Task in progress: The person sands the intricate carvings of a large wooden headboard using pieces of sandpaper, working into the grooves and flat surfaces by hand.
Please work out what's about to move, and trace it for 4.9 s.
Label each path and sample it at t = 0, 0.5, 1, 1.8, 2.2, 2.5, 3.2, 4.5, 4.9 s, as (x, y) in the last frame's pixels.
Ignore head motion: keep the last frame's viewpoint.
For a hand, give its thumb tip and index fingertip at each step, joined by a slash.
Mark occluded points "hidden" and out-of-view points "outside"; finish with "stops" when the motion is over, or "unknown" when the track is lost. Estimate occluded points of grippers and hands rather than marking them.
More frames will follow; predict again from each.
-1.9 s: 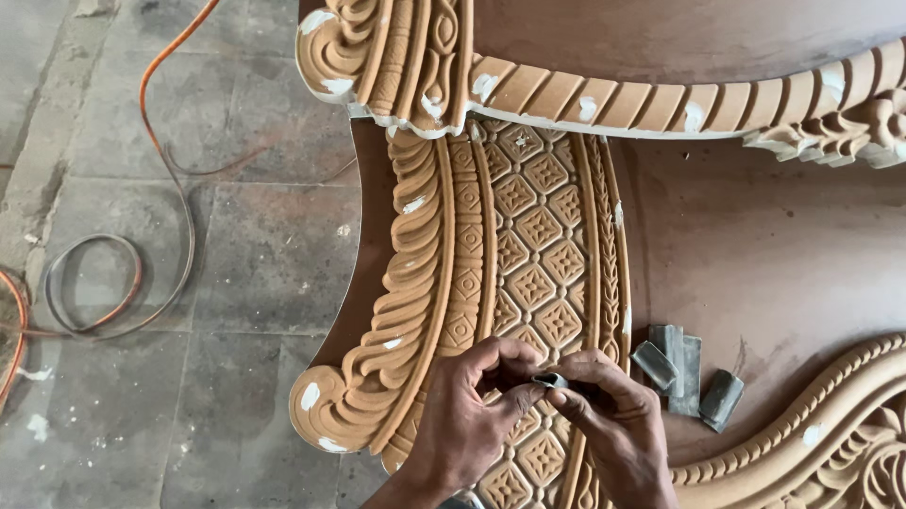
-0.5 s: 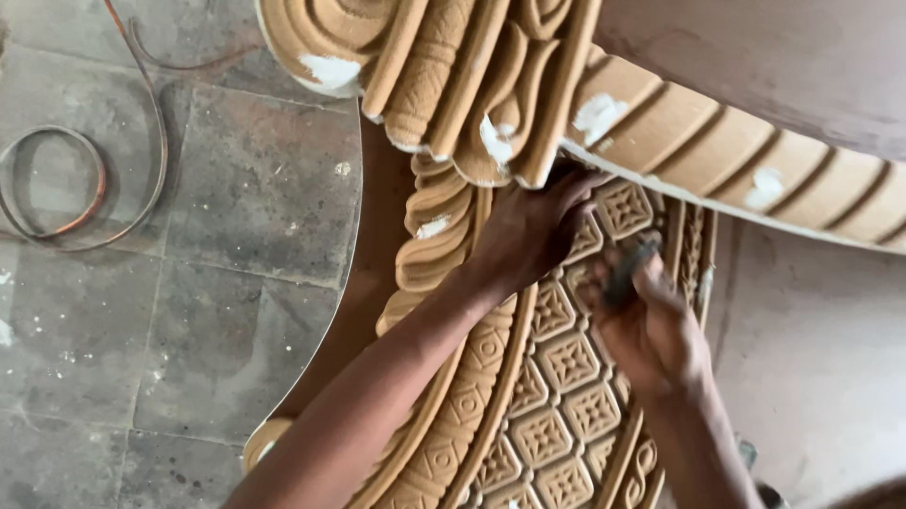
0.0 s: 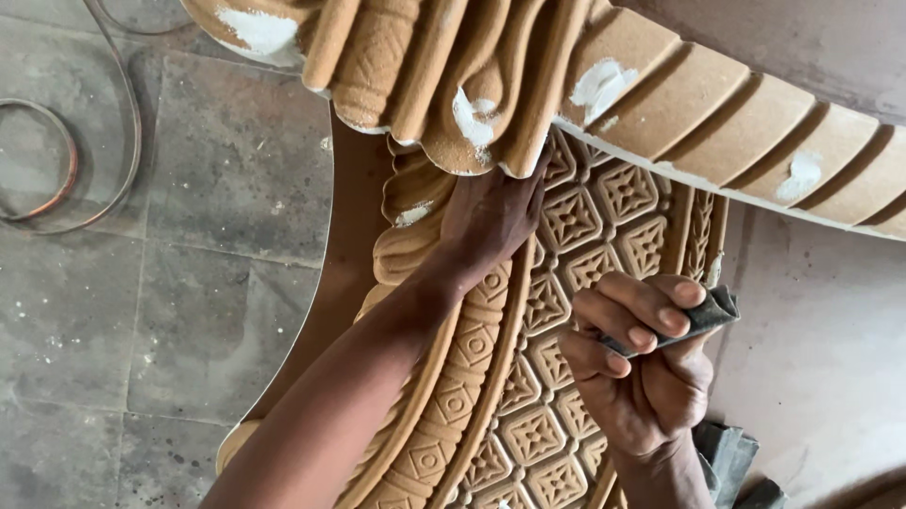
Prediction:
folded dark gray sandpaper piece: (677, 324) (641, 215) (671, 136) (668, 150) (660, 145) (656, 143) (645, 136) (666, 147) (639, 169)
left hand: (525, 200)/(530, 151) (539, 178)/(556, 148) (523, 196)/(557, 145) (531, 190)/(558, 149) (543, 184)/(555, 162) (523, 195)/(551, 153) (536, 189)/(551, 155) (529, 176)/(558, 138) (532, 180)/(562, 140)
right hand: (712, 326)/(697, 317) (629, 225)/(636, 203) (633, 141)/(652, 116) (623, 139)/(642, 118) (617, 133)/(636, 115) (616, 135)/(660, 105) (627, 122)/(662, 100) (651, 136)/(707, 120) (697, 136)/(713, 132)

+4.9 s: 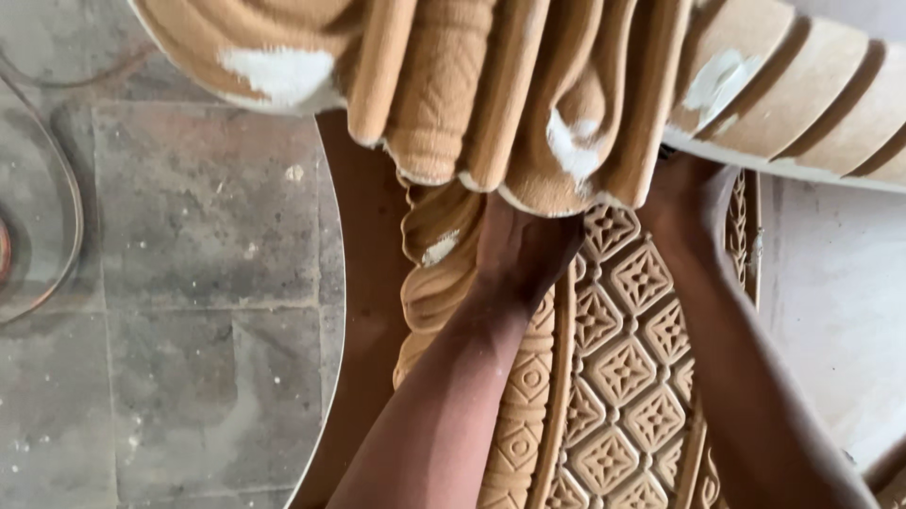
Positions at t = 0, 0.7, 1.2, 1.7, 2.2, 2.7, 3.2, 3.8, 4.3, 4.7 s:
folded dark gray sandpaper piece: (665, 151) hidden hidden hidden (667, 142) (671, 176) (662, 236) (621, 140) hidden hidden
left hand: (581, 179)/(614, 131) (580, 181)/(614, 127) (573, 184)/(607, 125) (558, 190)/(591, 127) (554, 196)/(590, 130) (558, 197)/(598, 123) (679, 250)/(675, 211) (645, 154)/(642, 109) (563, 119)/(571, 115) (571, 120)/(594, 99)
right hand: (733, 109)/(738, 104) (702, 103)/(724, 88) (674, 107)/(702, 85) (644, 128)/(670, 101) (638, 150)/(660, 120) (641, 173)/(647, 163) (672, 227)/(632, 217) (683, 188)/(748, 135) (694, 183)/(743, 137) (700, 182)/(753, 129)

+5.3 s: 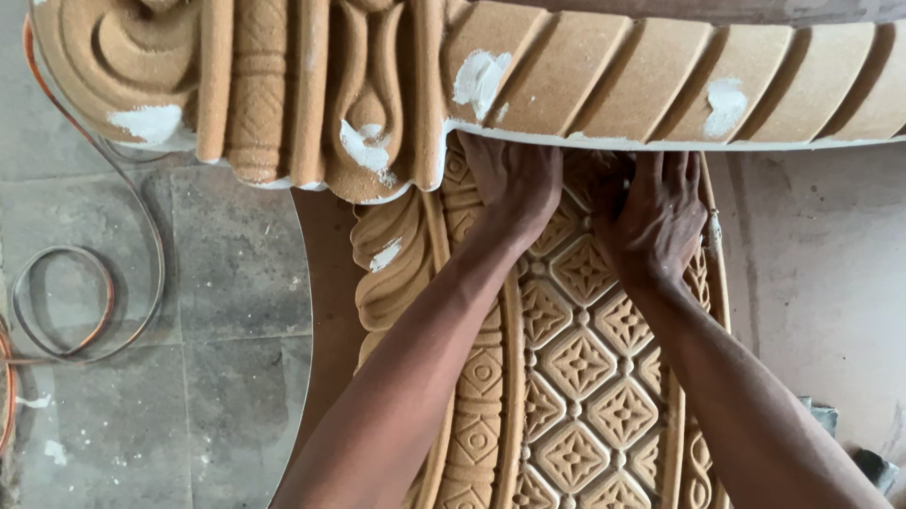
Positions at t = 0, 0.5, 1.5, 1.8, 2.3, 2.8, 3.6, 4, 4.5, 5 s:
folded dark gray sandpaper piece: hidden hidden (551, 230) (531, 252) (515, 228) hidden hidden hidden hidden hidden
left hand: (543, 116)/(539, 112) (511, 120)/(510, 106) (553, 213)/(549, 185) (533, 235)/(546, 216) (529, 222)/(534, 209) (515, 143)/(516, 136) (521, 137)/(534, 109) (510, 136)/(519, 112) (541, 123)/(546, 101) (528, 117)/(528, 113)
right hand: (607, 185)/(651, 125) (617, 181)/(650, 122) (617, 171)/(647, 134) (619, 172)/(645, 133) (619, 170)/(640, 138) (620, 182)/(645, 140) (626, 176)/(651, 128) (628, 175)/(657, 130) (616, 182)/(654, 130) (615, 175)/(652, 123)

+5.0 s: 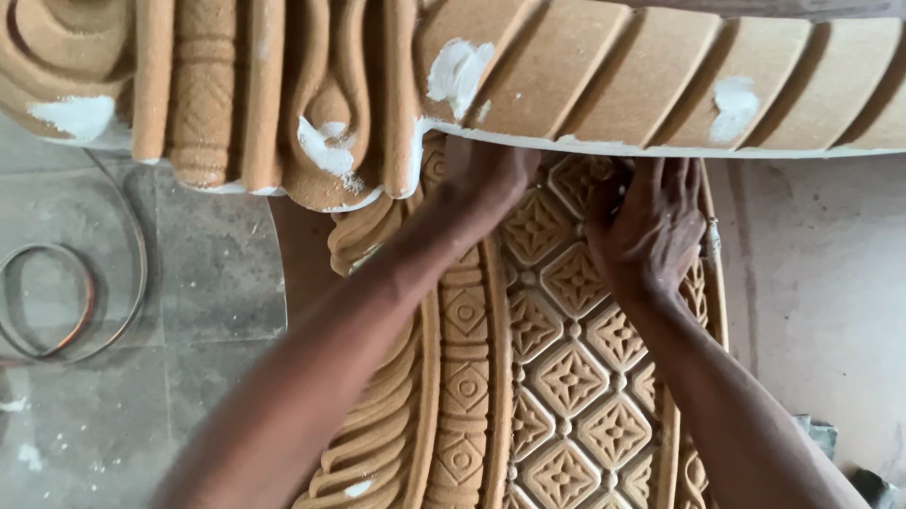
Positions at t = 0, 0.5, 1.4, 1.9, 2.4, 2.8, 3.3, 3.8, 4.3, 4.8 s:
left hand: (524, 119)/(525, 115) (541, 147)/(538, 111) (565, 114)/(540, 108) (557, 147)/(544, 131) (470, 132)/(512, 82) (471, 94)/(542, 83) (490, 78)/(540, 90) (513, 102)/(534, 117) (528, 130)/(531, 139) (571, 179)/(550, 152)
right hand: (613, 182)/(653, 129) (614, 179)/(661, 121) (599, 163)/(652, 125) (595, 174)/(668, 122) (617, 186)/(656, 131) (618, 181)/(658, 134) (624, 182)/(663, 141) (623, 183)/(657, 144) (625, 184)/(652, 142) (618, 184)/(639, 142)

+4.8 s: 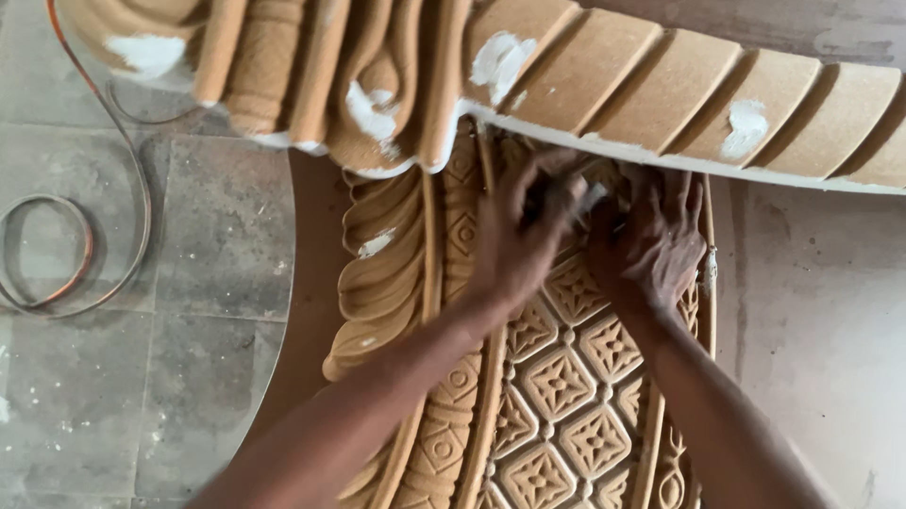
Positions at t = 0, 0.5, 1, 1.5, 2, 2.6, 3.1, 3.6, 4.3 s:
folded dark gray sandpaper piece: (569, 198) (530, 255) (501, 383) (467, 472) outside (565, 328) hidden hidden hidden
left hand: (573, 190)/(556, 165) (502, 240)/(522, 222) (469, 383)/(466, 317) (394, 502)/(399, 488) outside (522, 332)/(522, 303) (483, 196)/(515, 149) (487, 182)/(515, 148) (488, 203)/(512, 159)
right hand: (617, 202)/(640, 165) (518, 288)/(512, 250) (540, 374)/(514, 342) outside/(498, 453) outside (528, 342)/(531, 309) (588, 160)/(658, 113) (610, 129)/(653, 111) (602, 126)/(670, 109)

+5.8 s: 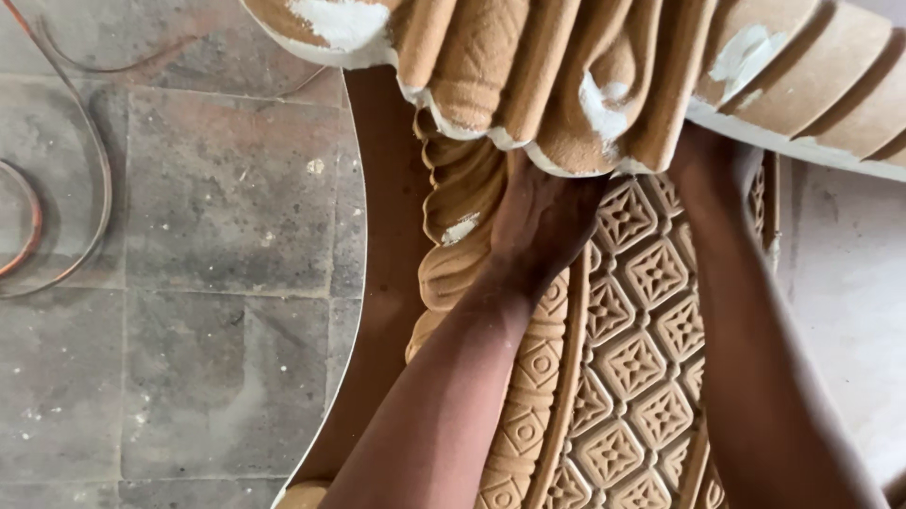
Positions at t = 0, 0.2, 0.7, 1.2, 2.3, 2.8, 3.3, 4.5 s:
folded dark gray sandpaper piece: hidden hidden hidden (651, 141) (625, 137) (647, 129) (646, 126) hidden
left hand: (590, 167)/(628, 125) (596, 173)/(623, 125) (576, 177)/(579, 115) (572, 216)/(568, 151) (564, 228)/(561, 163) (563, 227)/(564, 167) (560, 225)/(561, 159) (565, 228)/(560, 170)
right hand: (708, 126)/(737, 111) (694, 129)/(723, 110) (653, 143)/(681, 112) (630, 140)/(643, 141) (617, 138)/(624, 121) (607, 136)/(643, 82) (603, 137)/(639, 81) (611, 101)/(614, 69)

